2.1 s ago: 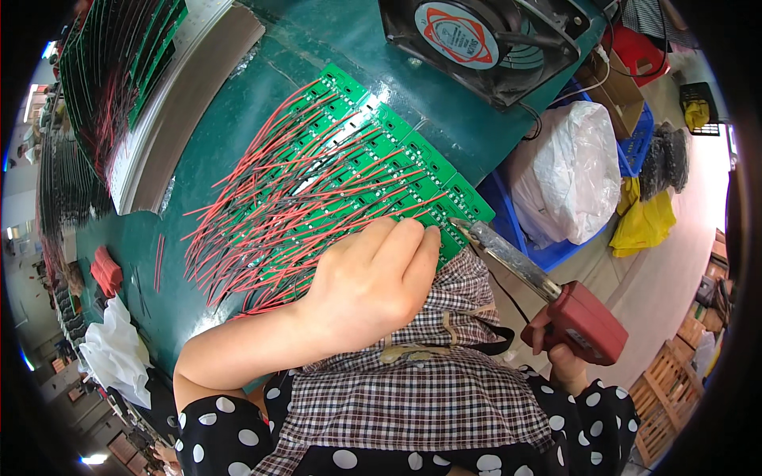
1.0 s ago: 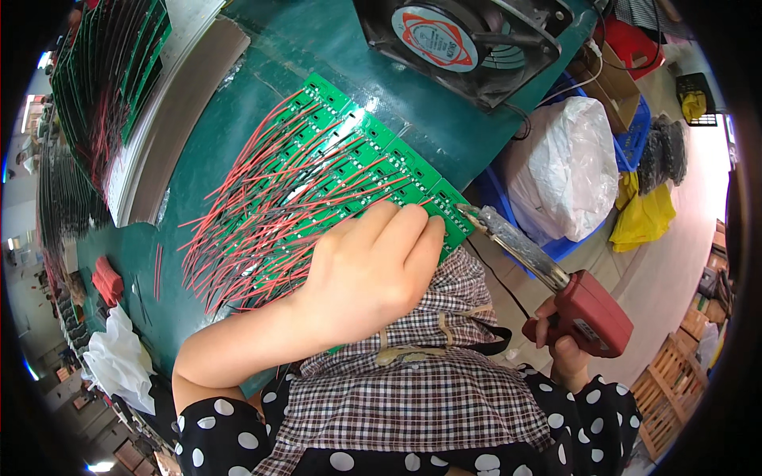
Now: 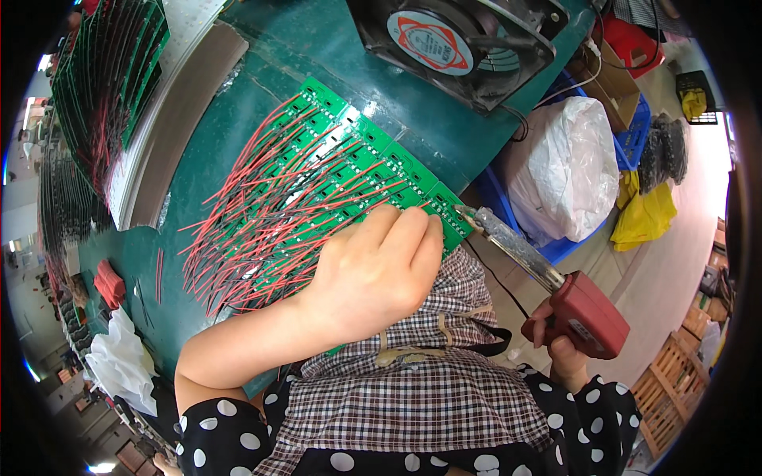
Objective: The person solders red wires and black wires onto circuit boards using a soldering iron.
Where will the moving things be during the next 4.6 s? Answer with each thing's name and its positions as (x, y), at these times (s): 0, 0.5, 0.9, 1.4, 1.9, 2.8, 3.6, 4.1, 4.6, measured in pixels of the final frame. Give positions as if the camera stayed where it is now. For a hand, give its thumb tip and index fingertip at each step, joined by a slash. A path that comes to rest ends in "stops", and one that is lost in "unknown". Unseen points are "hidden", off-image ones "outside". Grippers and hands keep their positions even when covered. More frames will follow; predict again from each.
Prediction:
red soldering gun: (575, 305) (597, 296) (583, 298) (576, 340) (597, 288) (600, 285) (659, 75) (627, 10) hidden
bundle of red wires: hidden (112, 274) (112, 274) (112, 274) (112, 274) (112, 274) (112, 274) (112, 274) (109, 250)
left hand: (410, 250)/(428, 220) (308, 303)/(310, 274) (163, 282)/(148, 267) (159, 270)/(156, 259) (161, 268)/(151, 261) (152, 271)/(150, 274) (151, 299)/(149, 299) (119, 266)/(112, 280) (113, 257)/(106, 258)
right hand: (557, 348)/(545, 291) (573, 335)/(577, 285) (555, 336)/(568, 294) (537, 382)/(550, 317) (563, 324)/(572, 288) (569, 315)/(577, 282) (617, 95)/(626, 59) (626, 13)/(624, 2) (689, 71)/(673, 43)

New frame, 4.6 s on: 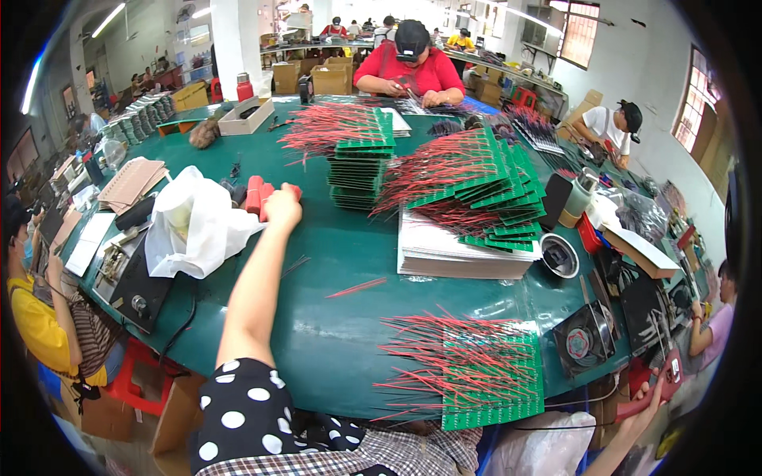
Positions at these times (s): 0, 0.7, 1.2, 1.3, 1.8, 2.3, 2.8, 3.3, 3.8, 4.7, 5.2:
red soldering gun: (667, 371) (570, 423) (531, 436) (530, 444) (537, 435) (524, 437) (532, 425) (539, 436) (537, 427) (587, 448) (621, 459)
bundle of red wires: (290, 193) (462, 373) (491, 419) (493, 421) (493, 413) (492, 421) (504, 406) (502, 419) (488, 411) (510, 449) (395, 301)
left hand: (283, 198)/(276, 187) (461, 406)/(484, 358) (486, 451)/(510, 419) (487, 453)/(513, 416) (489, 449)/(512, 407) (485, 452)/(504, 425) (499, 438)/(512, 400) (494, 445)/(516, 414) (489, 444)/(501, 394) (482, 475)/(520, 426) (369, 340)/(398, 282)
right hand: (660, 382)/(661, 370) (514, 430)/(583, 410) (492, 430)/(563, 427) (493, 431)/(561, 435) (496, 428)/(568, 424) (489, 433)/(548, 428) (497, 427)/(557, 422) (500, 430)/(562, 422) (495, 425)/(566, 413) (599, 452)/(585, 434) (603, 442)/(637, 440)

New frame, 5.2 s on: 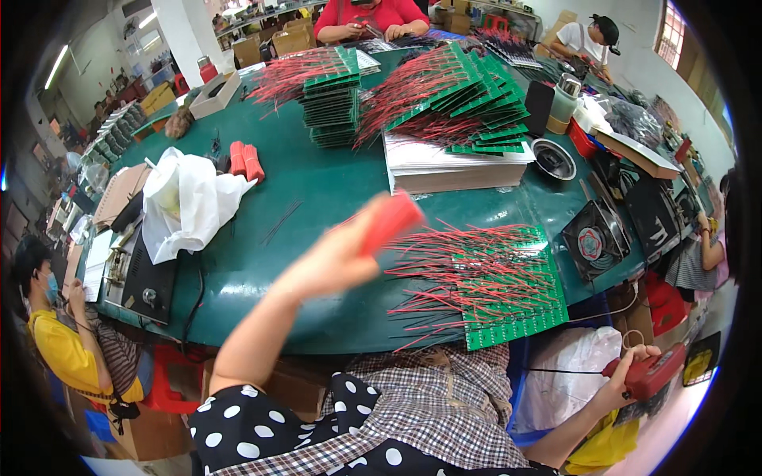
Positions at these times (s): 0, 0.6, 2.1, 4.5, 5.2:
red soldering gun: (655, 371) (660, 376) (654, 398) (628, 361) (561, 346)
bundle of red wires: (389, 224) (360, 202) (343, 208) stops
bundle of black wires: hidden hidden hidden (529, 217) (575, 315)
left hand: (371, 267)/(387, 202) (332, 221)/(354, 182) (270, 214)/(285, 180) (467, 288)/(492, 245) (521, 357)/(540, 311)
right hand: (634, 352)/(667, 350) (644, 388)/(664, 361) (629, 391)/(658, 384) (588, 354)/(614, 340) (509, 348)/(586, 335)

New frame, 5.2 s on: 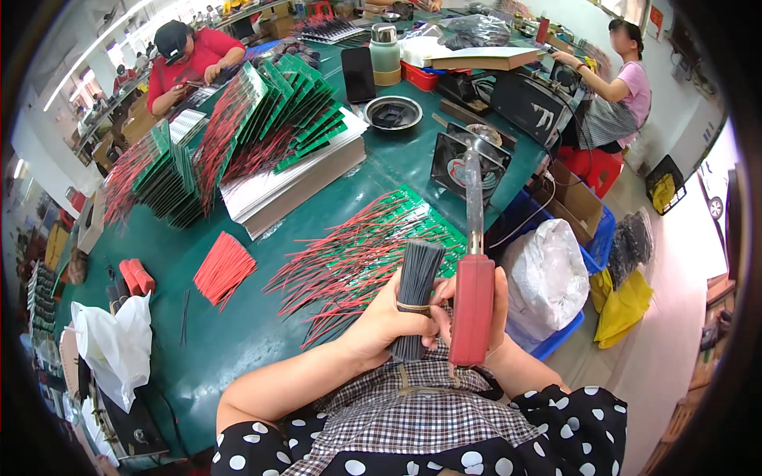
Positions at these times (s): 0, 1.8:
red soldering gun: (473, 297) (625, 255)
bundle of black wires: (416, 297) (180, 304)
left hand: (436, 328)/(437, 270) (185, 324)/(164, 284)
right hand: (427, 320)/(485, 281) (589, 258)/(610, 238)

